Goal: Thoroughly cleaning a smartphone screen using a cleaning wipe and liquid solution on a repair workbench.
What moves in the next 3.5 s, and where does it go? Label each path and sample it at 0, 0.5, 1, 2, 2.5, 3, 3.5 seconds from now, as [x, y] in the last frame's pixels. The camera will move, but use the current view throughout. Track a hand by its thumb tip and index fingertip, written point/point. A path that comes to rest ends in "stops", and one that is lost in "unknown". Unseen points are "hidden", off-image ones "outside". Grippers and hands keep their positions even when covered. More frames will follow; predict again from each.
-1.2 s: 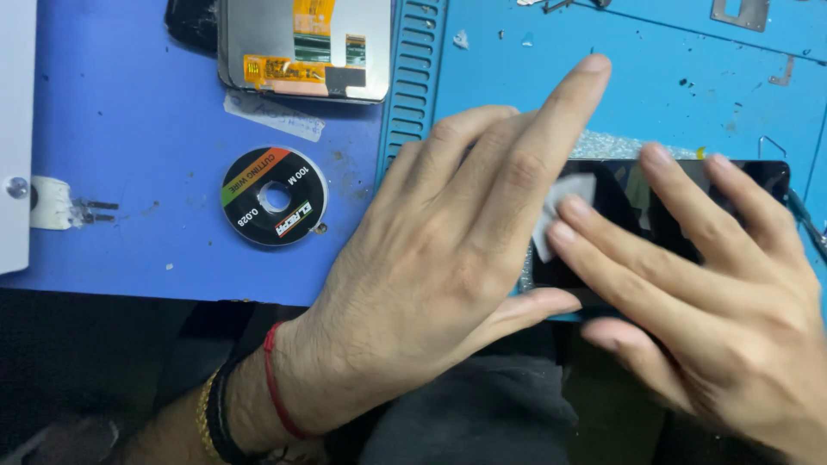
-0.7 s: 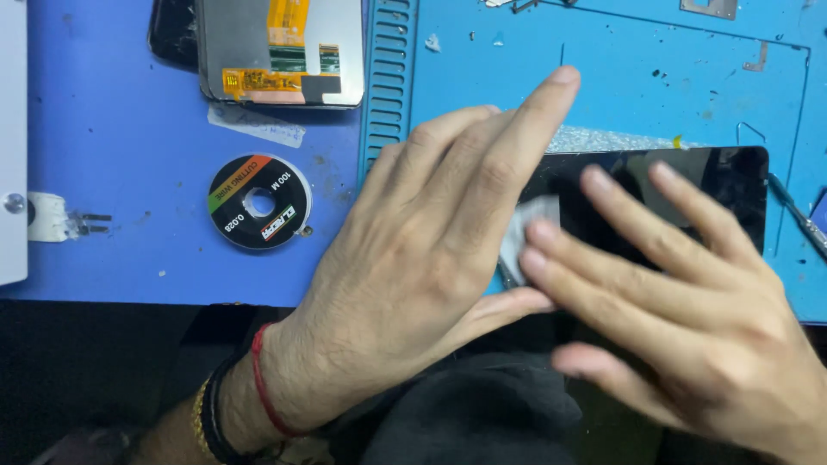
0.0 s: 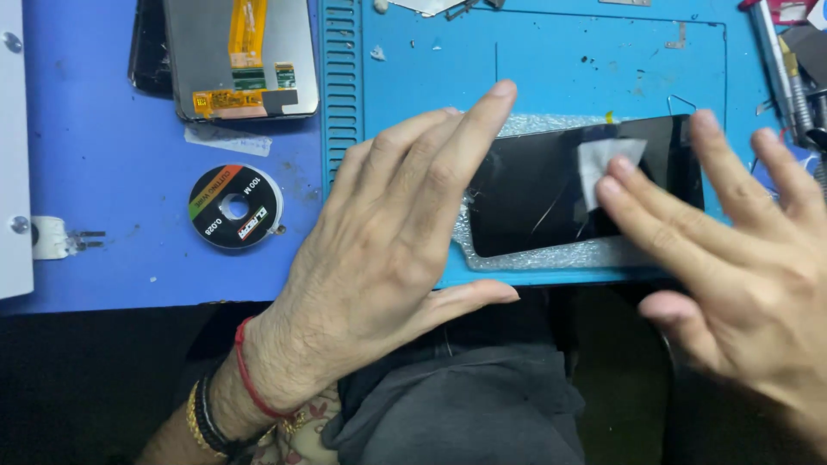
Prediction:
white cleaning wipe: [609, 171] [697, 182] [698, 178] [548, 205] [574, 226] outside outside
black smartphone screen: [579, 186] [607, 184] [621, 180] [622, 182] [621, 183] [612, 204] [602, 214]
left hand: [524, 309]/[491, 111] [524, 267]/[502, 90] [518, 257]/[503, 117] [523, 264]/[502, 109] [529, 269]/[520, 114] [507, 267]/[539, 173] [512, 273]/[539, 151]
right hand: [638, 341]/[586, 201] [700, 311]/[674, 208] [678, 249]/[710, 179] [620, 307]/[589, 193] [617, 266]/[611, 238] outside outside

